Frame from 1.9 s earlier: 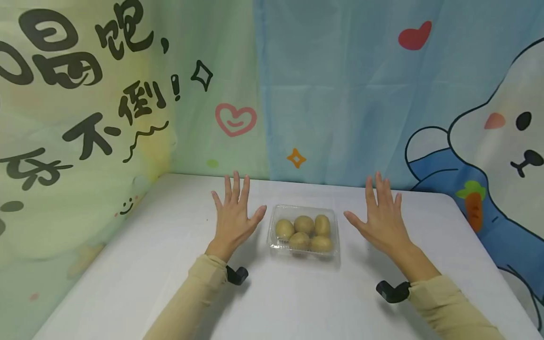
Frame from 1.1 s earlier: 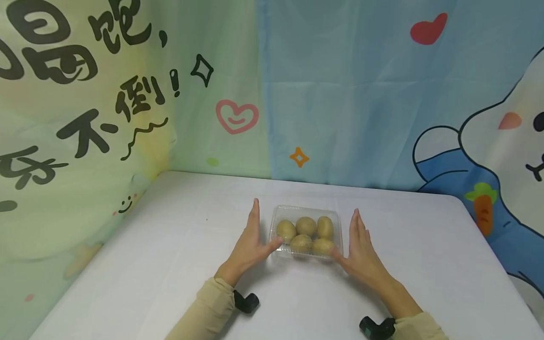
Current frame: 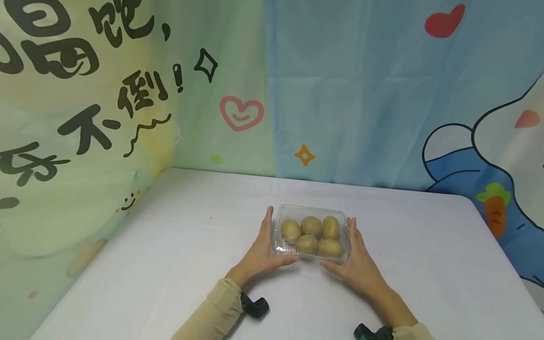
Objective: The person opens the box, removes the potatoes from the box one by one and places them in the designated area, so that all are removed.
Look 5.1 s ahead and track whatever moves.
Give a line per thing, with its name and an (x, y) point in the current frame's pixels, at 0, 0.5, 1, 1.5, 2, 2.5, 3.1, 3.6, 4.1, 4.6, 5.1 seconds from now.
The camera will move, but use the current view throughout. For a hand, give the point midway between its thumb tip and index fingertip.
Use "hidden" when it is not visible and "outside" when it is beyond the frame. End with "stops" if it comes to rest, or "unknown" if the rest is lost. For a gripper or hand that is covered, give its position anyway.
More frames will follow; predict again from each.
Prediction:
right hand: (342, 238) (342, 239) (341, 240) (342, 239) (346, 239) (347, 235) (336, 240) (337, 229) (341, 214) (348, 193) (352, 185)

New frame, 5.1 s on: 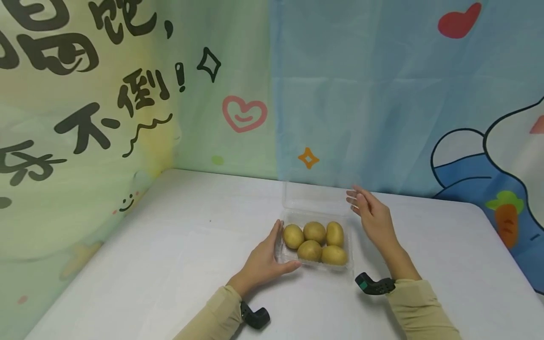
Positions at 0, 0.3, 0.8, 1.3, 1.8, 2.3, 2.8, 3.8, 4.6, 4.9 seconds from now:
clear plastic clamshell box: (316, 230) (317, 228) (316, 227) (315, 228) (315, 221) (315, 214) (315, 213) (315, 209) (313, 210) (311, 212)
yellow potato: (293, 236) (293, 236) (293, 236) (293, 236) (293, 236) (292, 236) (291, 236) (290, 235) (301, 230) (310, 229)
right hand: (358, 190) (356, 196) (353, 204) (351, 208) (346, 208) (300, 232) (296, 234) (294, 233) (302, 228) (310, 227)

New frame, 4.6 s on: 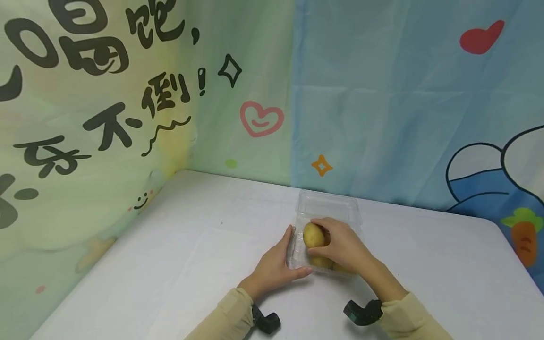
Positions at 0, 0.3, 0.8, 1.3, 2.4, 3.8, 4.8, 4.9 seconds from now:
clear plastic clamshell box: (326, 216) (324, 218) (325, 228) (327, 229) hidden (326, 229) stops
yellow potato: (314, 236) (323, 235) (343, 235) (364, 238) (384, 245) (381, 248) (378, 245) (377, 245)
right hand: (315, 234) (324, 234) (345, 234) (362, 234) (386, 241) (382, 243) (383, 241) (385, 239)

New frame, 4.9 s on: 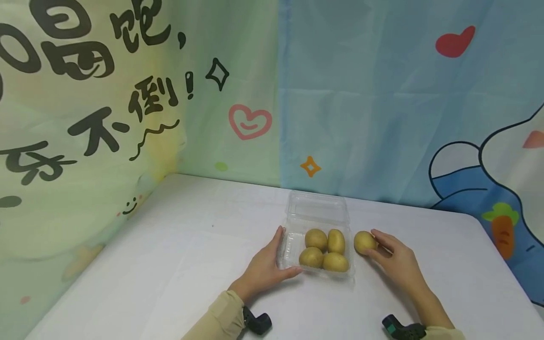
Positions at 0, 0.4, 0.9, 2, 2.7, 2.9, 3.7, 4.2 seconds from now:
yellow potato: (311, 258) (311, 258) (311, 258) (298, 253) (295, 251) (292, 250) (295, 248) (296, 245)
right hand: (372, 236) (351, 229) (317, 252) (300, 248) (300, 249) (297, 248) (298, 246) (298, 243)

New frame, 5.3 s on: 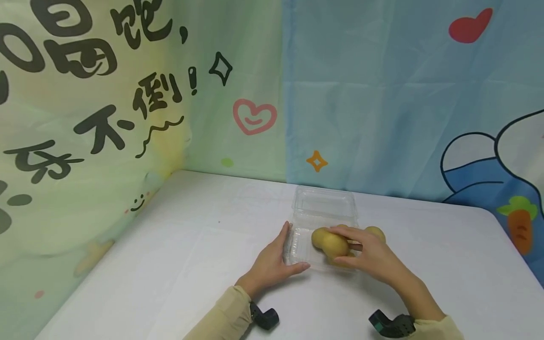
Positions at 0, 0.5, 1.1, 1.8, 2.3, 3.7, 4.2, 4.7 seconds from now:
yellow potato: (335, 246) (360, 243) (378, 241) (401, 240) stops
right hand: (335, 243) (359, 241) (379, 240) (402, 238) (404, 237) stops

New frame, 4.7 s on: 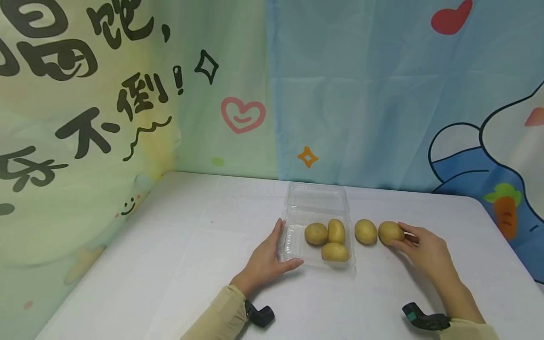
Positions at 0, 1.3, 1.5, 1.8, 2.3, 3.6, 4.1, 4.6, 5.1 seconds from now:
yellow potato: (316, 234) (316, 234) (316, 234) (313, 235) (309, 234) (299, 235) stops
right hand: (397, 232) (331, 225) (320, 227) (317, 234) (311, 232) (303, 231) stops

